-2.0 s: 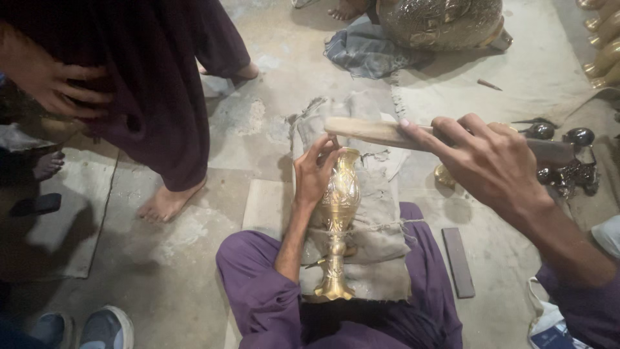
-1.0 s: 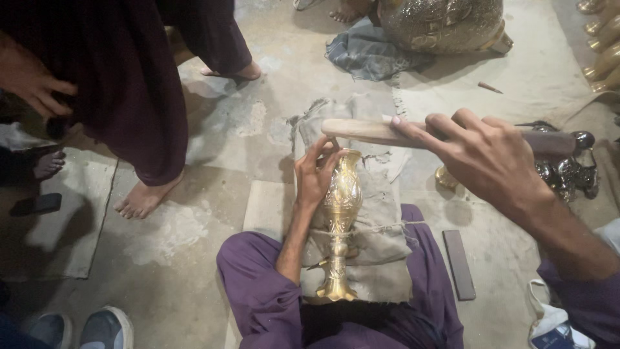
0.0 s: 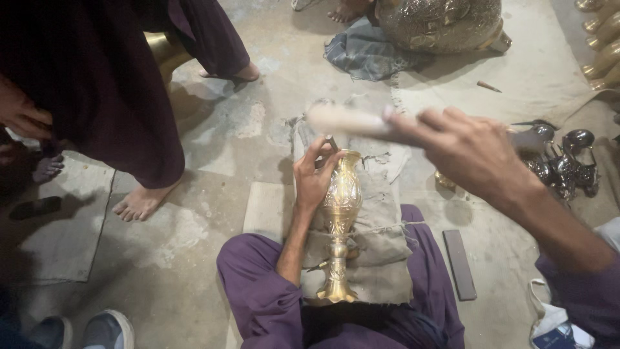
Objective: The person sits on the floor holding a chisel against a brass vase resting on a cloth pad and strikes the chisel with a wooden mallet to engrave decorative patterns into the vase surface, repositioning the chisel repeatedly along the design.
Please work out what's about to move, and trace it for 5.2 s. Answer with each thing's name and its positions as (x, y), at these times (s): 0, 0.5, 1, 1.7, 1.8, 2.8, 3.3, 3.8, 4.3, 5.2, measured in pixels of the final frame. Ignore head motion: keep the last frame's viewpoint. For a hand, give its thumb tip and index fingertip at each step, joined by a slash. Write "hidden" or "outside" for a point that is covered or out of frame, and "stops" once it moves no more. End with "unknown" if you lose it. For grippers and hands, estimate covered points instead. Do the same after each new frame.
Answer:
wooden mallet stick: (426, 131) (443, 140) (446, 132) (418, 122) (441, 132) (436, 126) (439, 129) (418, 117) (416, 116) (436, 129)
right hand: (423, 144)/(389, 120) (436, 151)/(401, 126) (442, 134)/(405, 114) (427, 132)/(403, 103) (434, 127)/(401, 109) (435, 124)/(398, 106) (434, 126)/(403, 111) (426, 127)/(408, 97) (431, 131)/(409, 92) (434, 126)/(409, 107)

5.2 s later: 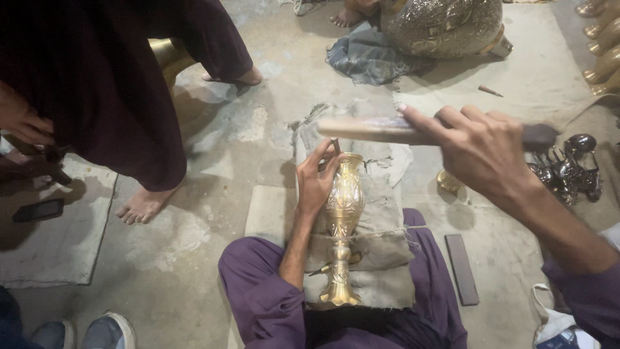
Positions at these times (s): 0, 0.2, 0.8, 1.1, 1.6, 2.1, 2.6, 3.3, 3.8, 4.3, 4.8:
wooden mallet stick: (438, 133) (443, 135) (440, 135) (442, 134) (432, 120) (437, 126) (412, 115) (440, 124) (438, 127) (439, 129) (430, 136)
right hand: (435, 130)/(410, 111) (441, 133)/(409, 115) (451, 142)/(418, 116) (439, 135)/(411, 116) (430, 120)/(390, 104) (439, 124)/(396, 109) (423, 125)/(397, 91) (433, 126)/(394, 107) (439, 124)/(394, 108) (439, 125)/(395, 110) (431, 133)/(399, 117)

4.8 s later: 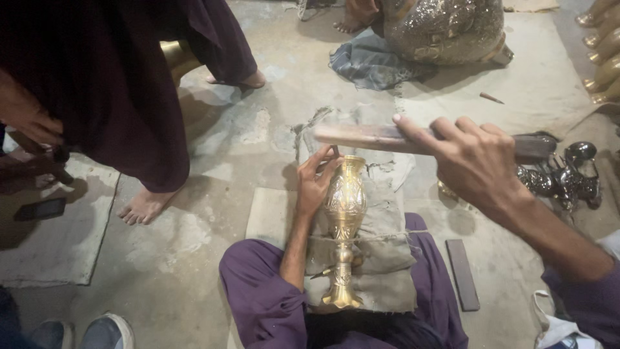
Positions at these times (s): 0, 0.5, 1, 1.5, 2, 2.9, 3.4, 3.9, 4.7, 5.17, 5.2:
wooden mallet stick: (433, 142) (433, 148) (351, 296) (341, 298) (344, 278) (426, 200) (422, 179) (428, 166) (445, 162) (444, 159) (439, 156)
small metal chisel: (335, 151) (327, 158) (289, 274) (282, 276) (275, 277) (331, 144) (343, 149) stops
left hand: (342, 160)/(337, 139) (330, 159)/(330, 148) (303, 277)/(306, 264) (319, 298)/(319, 289) (293, 274)/(290, 262) (341, 157)/(324, 128) (346, 159)/(339, 137) (345, 162)/(343, 143) stops
right hand: (434, 138)/(402, 122) (449, 155)/(417, 132) (374, 321)/(373, 288) (370, 307)/(360, 278) (372, 304)/(363, 272) (421, 240)/(430, 212) (426, 213)/(437, 175) (443, 192)/(432, 154) (446, 174)/(419, 143) (444, 168)/(419, 142) (443, 168)/(418, 142)

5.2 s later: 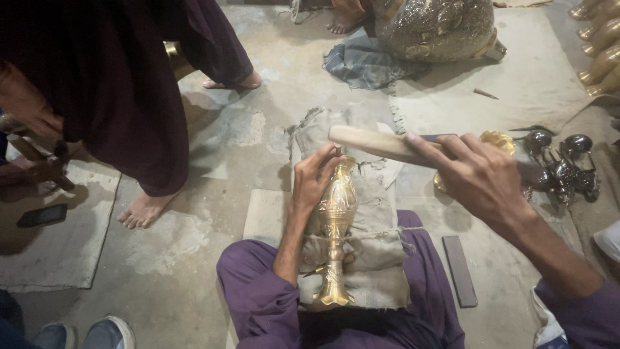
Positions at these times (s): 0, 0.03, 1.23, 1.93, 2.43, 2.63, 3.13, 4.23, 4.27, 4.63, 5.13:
wooden mallet stick: (436, 155) (430, 153) (427, 144) (441, 149) (437, 148) (432, 148) (422, 139) (430, 130) (425, 129) (408, 123) (424, 127)
small metal chisel: (338, 151) (338, 150) (337, 149) (337, 148) (336, 149) (335, 148) (326, 147) stops
left hand: (339, 160)/(335, 142) (339, 160)/(335, 142) (339, 159)/(333, 140) (340, 158)/(335, 139) (340, 158)/(332, 140) (340, 159)/(332, 138) (334, 157)/(323, 137) stops
right hand: (436, 164)/(410, 139) (435, 164)/(409, 139) (435, 156)/(411, 127) (441, 154)/(408, 132) (435, 153)/(399, 130) (432, 155)/(400, 131) (438, 161)/(416, 120) (422, 133)/(387, 116) (419, 135)/(388, 113) (420, 137)/(391, 114) (415, 136)/(392, 111)

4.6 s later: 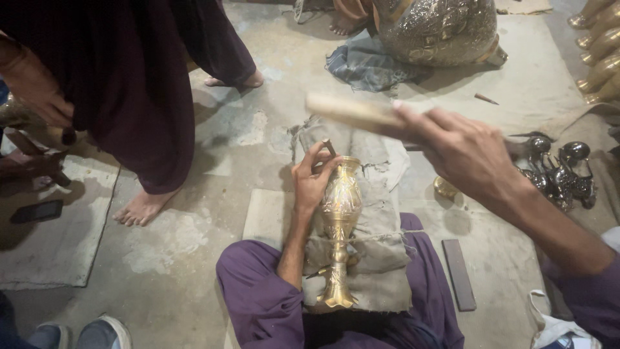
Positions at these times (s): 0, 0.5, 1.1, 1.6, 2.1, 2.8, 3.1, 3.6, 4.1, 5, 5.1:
wooden mallet stick: (412, 126) (428, 130) (407, 123) (421, 127) (434, 128) (435, 136) (437, 135) (431, 140) (416, 165) (350, 271) (339, 286)
small metal chisel: (330, 148) (330, 148) (331, 149) (331, 149) (330, 149) (332, 150) (332, 149) (332, 150) (264, 168) (309, 297) (308, 295)
left hand: (338, 159)/(327, 140) (339, 160)/(328, 139) (337, 161)/(327, 141) (340, 159)/(329, 138) (338, 160)/(328, 139) (337, 158)/(328, 138) (337, 160)/(329, 140) (335, 160)/(329, 140) (280, 174)/(264, 160) (322, 310)/(318, 281) (319, 297)/(313, 283)
right hand: (423, 140)/(395, 117) (418, 139)/(397, 114) (418, 140)/(395, 106) (419, 137)/(395, 108) (426, 129)/(392, 113) (425, 140)/(395, 114) (427, 134)/(396, 118) (424, 145)/(398, 122) (431, 203)/(427, 164) (358, 311)/(361, 279) (353, 307)/(358, 281)

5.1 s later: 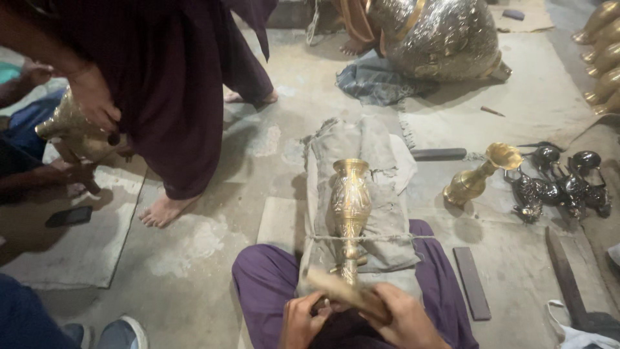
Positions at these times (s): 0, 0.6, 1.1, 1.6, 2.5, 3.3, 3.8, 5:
wooden mallet stick: (351, 294) (356, 286) (437, 260) (420, 207) (427, 178) (439, 175) (441, 171) (451, 169)
small metal chisel: (320, 304) (308, 299) (297, 175) (349, 154) (360, 162) stops
left hand: (330, 306)/(324, 292) (313, 307)/(319, 282) (311, 180)/(298, 164) (355, 165)/(349, 141) (359, 170)/(359, 153) (358, 170)/(359, 153) (357, 170)/(357, 153) (359, 170)/(355, 151)
right hand: (365, 315)/(370, 289) (367, 313)/(367, 286) (387, 273)/(396, 266) (418, 245)/(425, 216) (448, 204)/(445, 168) (449, 193)/(442, 161) (449, 193)/(442, 155) (452, 177)/(430, 150)

